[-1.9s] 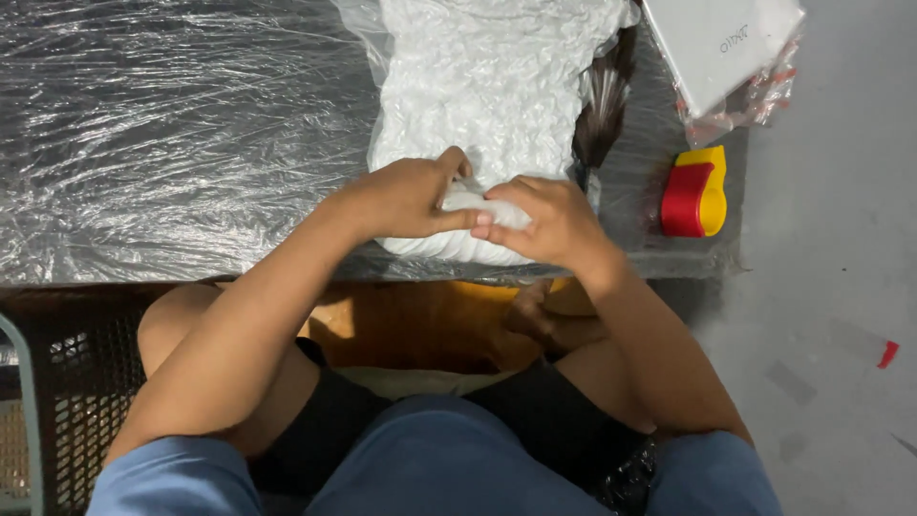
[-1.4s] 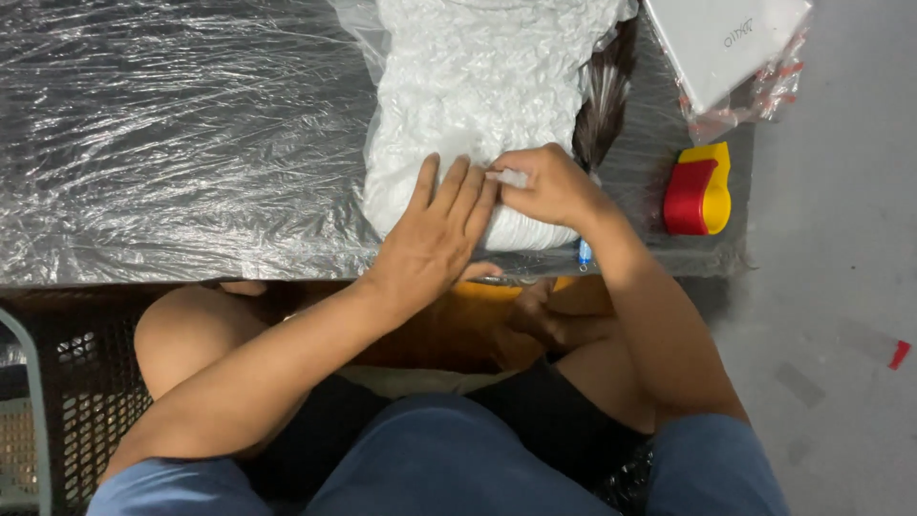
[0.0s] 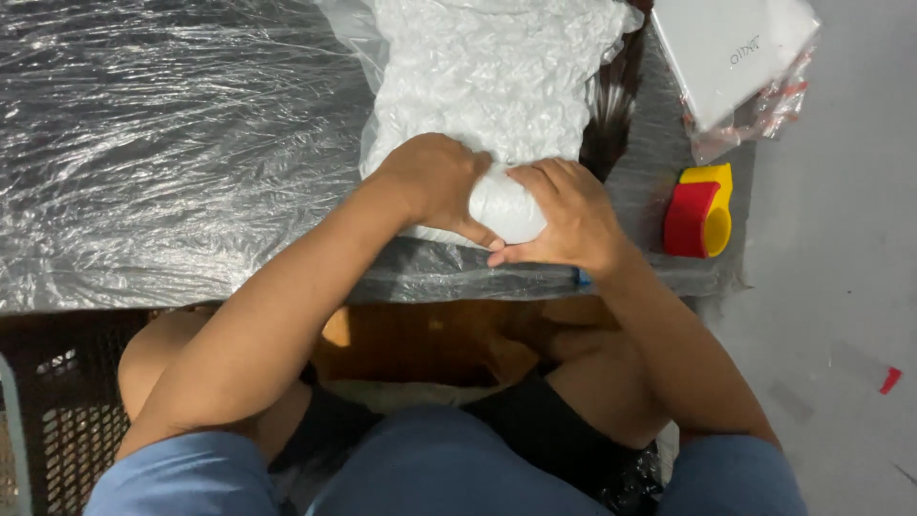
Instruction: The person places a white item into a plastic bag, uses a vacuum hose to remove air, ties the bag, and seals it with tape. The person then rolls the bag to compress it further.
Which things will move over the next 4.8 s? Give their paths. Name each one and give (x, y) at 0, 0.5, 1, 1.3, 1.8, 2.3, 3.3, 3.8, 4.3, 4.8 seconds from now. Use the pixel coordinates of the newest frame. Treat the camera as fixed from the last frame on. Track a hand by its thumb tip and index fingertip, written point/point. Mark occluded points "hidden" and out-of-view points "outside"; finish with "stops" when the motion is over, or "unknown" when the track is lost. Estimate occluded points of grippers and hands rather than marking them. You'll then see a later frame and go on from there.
white pillow in clear plastic bag: (480, 118) (484, 104) (490, 106) (490, 113) (491, 113) (466, 200) (478, 162) (494, 156) (494, 130) (491, 111)
left hand: (501, 254)/(481, 172) (520, 144)/(476, 137) (502, 236)/(503, 115) (495, 220)/(486, 125) (495, 222)/(493, 129) (482, 324)/(480, 232) (516, 201)/(475, 141) (519, 145)/(473, 115) (510, 58)/(463, 37) unknown
right hand: (488, 262)/(505, 172) (516, 138)/(507, 140) (519, 119)/(537, 149) (532, 122)/(529, 127) (488, 219)/(522, 130) (485, 322)/(499, 238) (516, 236)/(494, 137) (496, 177)/(519, 114) (517, 64)/(517, 85) (506, 22)/(504, 50)

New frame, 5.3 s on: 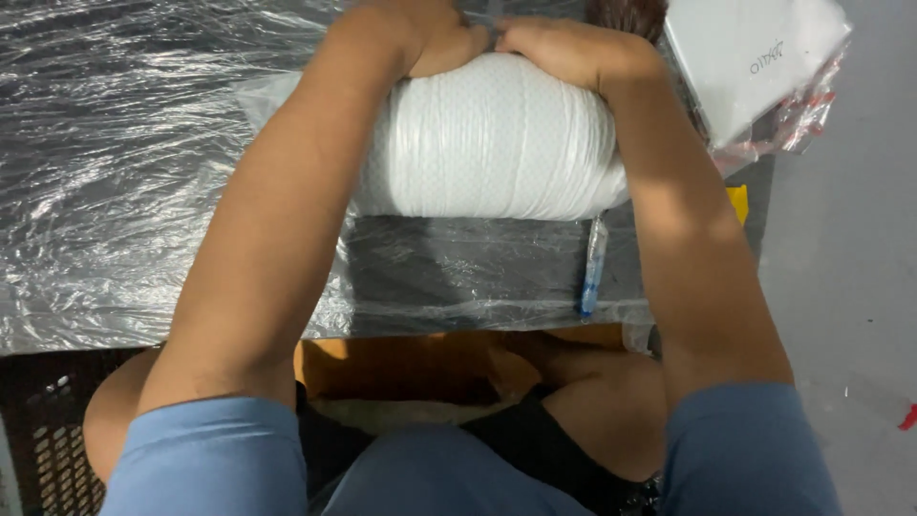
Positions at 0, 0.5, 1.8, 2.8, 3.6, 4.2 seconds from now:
white pillow in clear plastic bag: (484, 136) (483, 146) (475, 172) (481, 129) (480, 145) (475, 201)
left hand: (484, 29)/(454, 47) (481, 41)/(463, 41) (496, 99)/(451, 106) (484, 30)/(451, 55) (490, 42)/(459, 62) (523, 217)/(468, 117)
right hand: (500, 39)/(489, 57) (496, 55)/(492, 77) (510, 101)/(510, 129) (489, 38)/(506, 58) (487, 54)/(498, 68) (500, 166)/(511, 144)

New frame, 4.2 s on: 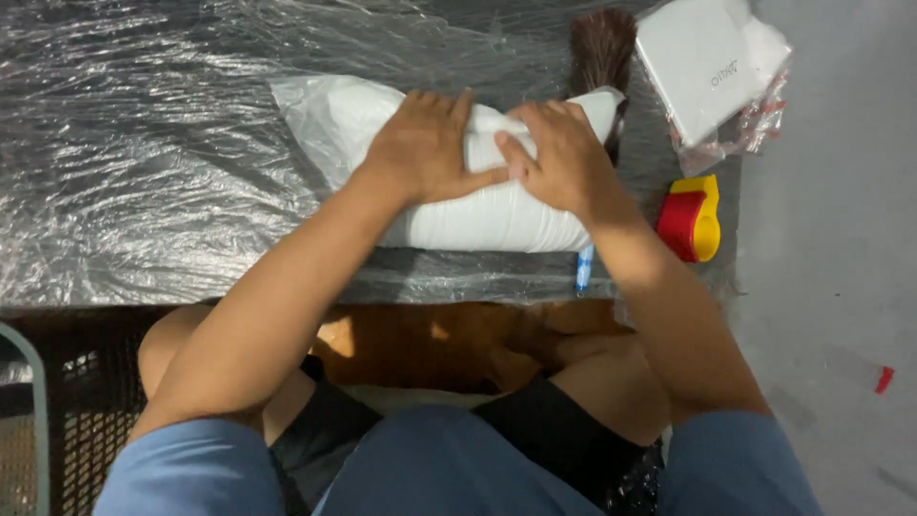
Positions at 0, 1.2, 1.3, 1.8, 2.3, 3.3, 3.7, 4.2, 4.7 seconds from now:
white pillow in clear plastic bag: (480, 169) (478, 199) (479, 202) (479, 205) (477, 202) (477, 203) (473, 202) (457, 205) (454, 205)
red and yellow tape dispenser: (689, 221) (689, 221) (689, 221) (689, 221) (689, 221) (693, 209) (780, 209) (574, 177) (508, 190)
left hand: (521, 172)/(473, 101) (462, 272)/(485, 210) (458, 264)/(478, 212) (456, 269)/(484, 220) (463, 249)/(492, 221) (448, 245)/(490, 222) (456, 234)/(494, 220) (452, 241)/(492, 222) (459, 243)/(493, 218)
right hand: (501, 137)/(510, 123) (502, 259)/(511, 219) (493, 254)/(508, 223) (492, 253)/(508, 228) (492, 251)/(503, 228) (670, 231)/(696, 229) (798, 228)/(792, 246) (619, 171)/(585, 166) (520, 165)/(498, 182)

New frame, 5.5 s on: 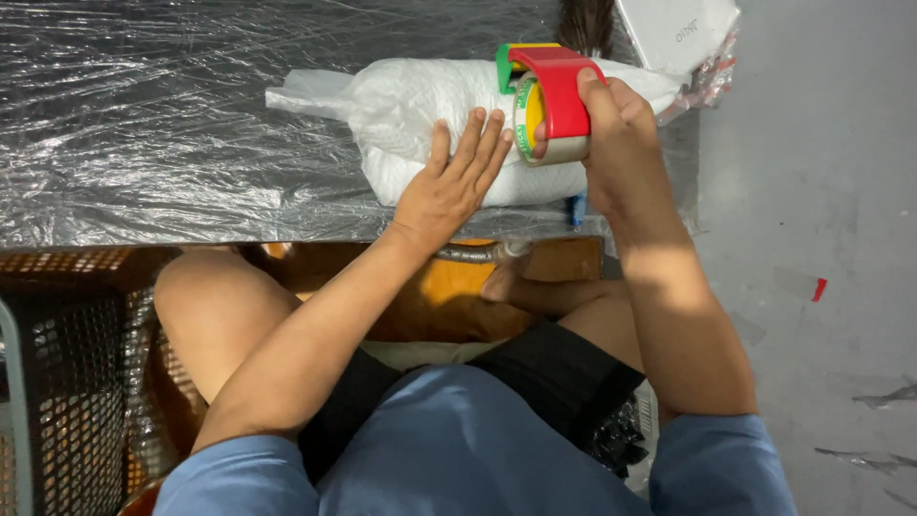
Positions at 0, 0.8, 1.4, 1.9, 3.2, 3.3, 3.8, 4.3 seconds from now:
white pillow in clear plastic bag: (473, 126) (472, 115) (481, 104) (482, 124) (479, 121) (481, 121) (478, 102) (491, 110)
red and yellow tape dispenser: (553, 100) (542, 106) (623, 168) (655, 109) (521, 93) (524, 97) (549, 168) (544, 271)
left hand: (481, 164)/(513, 133) (490, 164)/(502, 110) (478, 147)/(502, 101) (492, 171)/(512, 144) (493, 168)/(507, 138) (494, 169)/(506, 142) (484, 148)/(505, 111) (484, 155)/(504, 118)
right hand: (583, 70)/(555, 84) (570, 100)/(552, 126) (687, 183)/(632, 165) (732, 106)/(698, 129) (560, 83)/(535, 101) (562, 90)/(539, 105) (583, 190)/(569, 186) (562, 296)/(549, 287)

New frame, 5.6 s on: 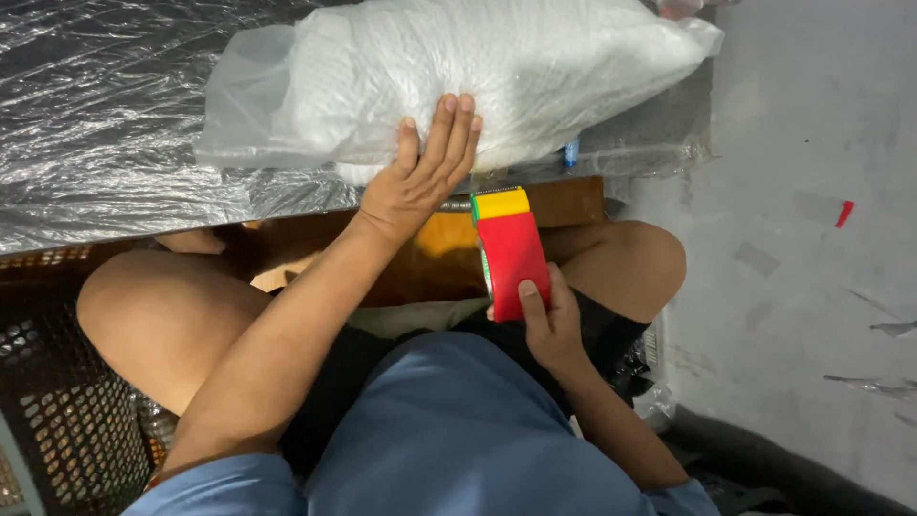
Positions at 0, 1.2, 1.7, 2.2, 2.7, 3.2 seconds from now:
white pillow in clear plastic bag: (473, 82) (473, 100) (479, 105) (481, 111) (482, 111) (481, 129)
left hand: (453, 146)/(478, 118) (479, 185)/(481, 152) (472, 186)/(480, 161) (471, 193)/(481, 167) (464, 194)/(482, 167) (466, 213)/(486, 183)
right hand: (524, 285)/(516, 279) (515, 281)/(502, 295) (516, 277)/(499, 293) (504, 277)/(490, 297) (523, 267)/(506, 288) (522, 266)/(506, 278)

